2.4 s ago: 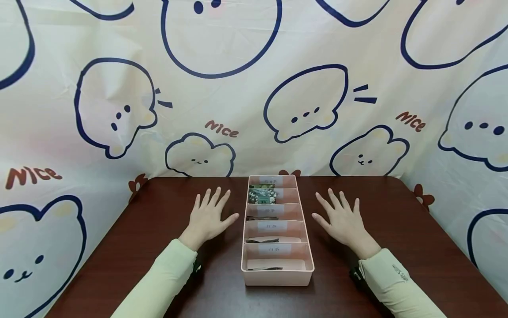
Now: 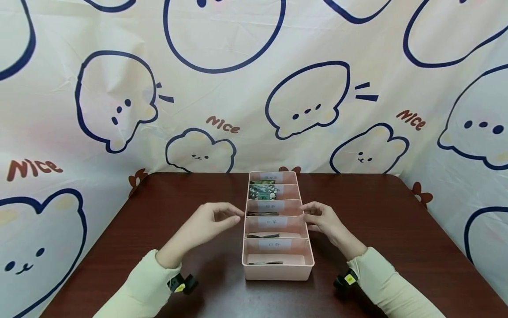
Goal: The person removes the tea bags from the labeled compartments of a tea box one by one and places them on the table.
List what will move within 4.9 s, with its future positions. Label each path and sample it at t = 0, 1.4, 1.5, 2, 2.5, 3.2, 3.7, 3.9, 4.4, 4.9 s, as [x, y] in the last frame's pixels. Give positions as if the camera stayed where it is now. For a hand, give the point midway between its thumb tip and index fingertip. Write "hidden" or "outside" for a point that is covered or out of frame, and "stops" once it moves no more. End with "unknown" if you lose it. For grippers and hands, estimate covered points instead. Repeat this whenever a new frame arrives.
dark tea bag with white label: [265, 263] [265, 262] [266, 261] [250, 197] [228, 169] [232, 199] [232, 202] stops
left hand: [237, 218] [245, 266] [245, 261] [229, 188] [212, 157] [219, 188] [220, 193] [221, 194] stops

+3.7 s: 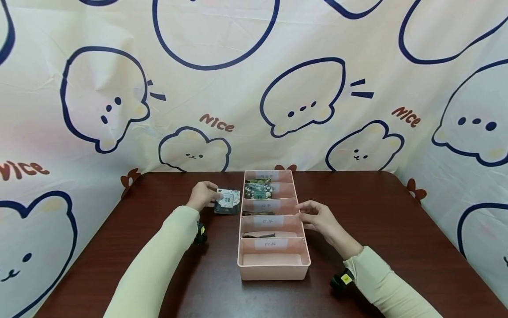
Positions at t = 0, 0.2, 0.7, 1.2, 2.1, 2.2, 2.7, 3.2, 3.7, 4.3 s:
left hand: [215, 192] [216, 194] [215, 197] [216, 197] [214, 193] [215, 190] [226, 191] [236, 222] [241, 238] [241, 233]

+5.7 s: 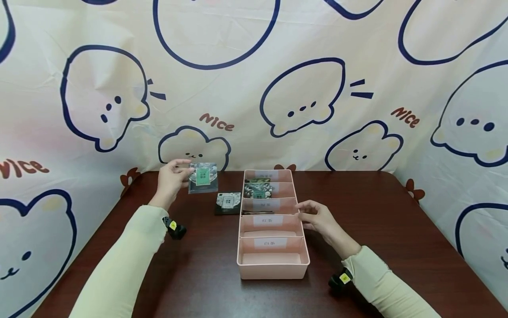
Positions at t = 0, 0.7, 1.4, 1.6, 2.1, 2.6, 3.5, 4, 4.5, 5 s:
dark tea bag with green label: [203, 178] [200, 197] [200, 203] stops
left hand: [188, 165] [187, 184] [190, 194] [190, 196] [189, 196] [189, 197] [188, 191] [212, 175] [236, 195] [241, 210]

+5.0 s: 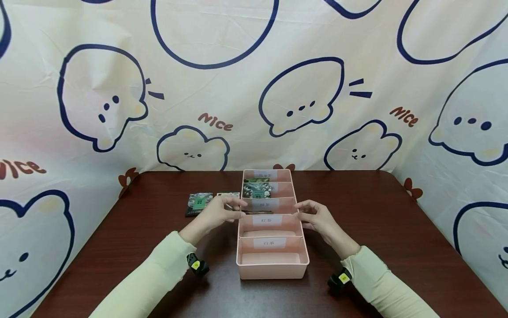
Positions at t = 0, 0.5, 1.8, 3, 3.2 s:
dark tea bag with red label: [257, 212] [259, 211] [256, 202] [217, 172] [207, 175]
left hand: [240, 210] [243, 215] [241, 193] [200, 162] [191, 164]

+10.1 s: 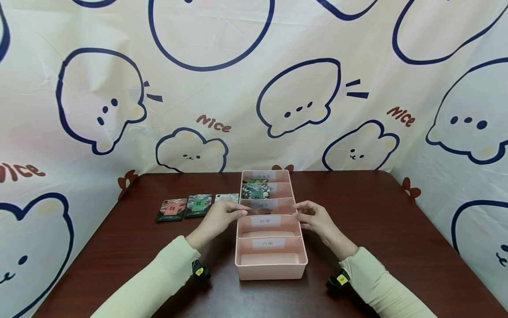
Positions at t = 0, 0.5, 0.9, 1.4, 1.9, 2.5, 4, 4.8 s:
dark tea bag with red label: [257, 211] [255, 208] [252, 192] [235, 189] [226, 196] [213, 209] [224, 232] [224, 232]
left hand: [243, 212] [243, 203] [236, 183] [222, 173] [212, 180] [201, 196] [217, 221] [217, 222]

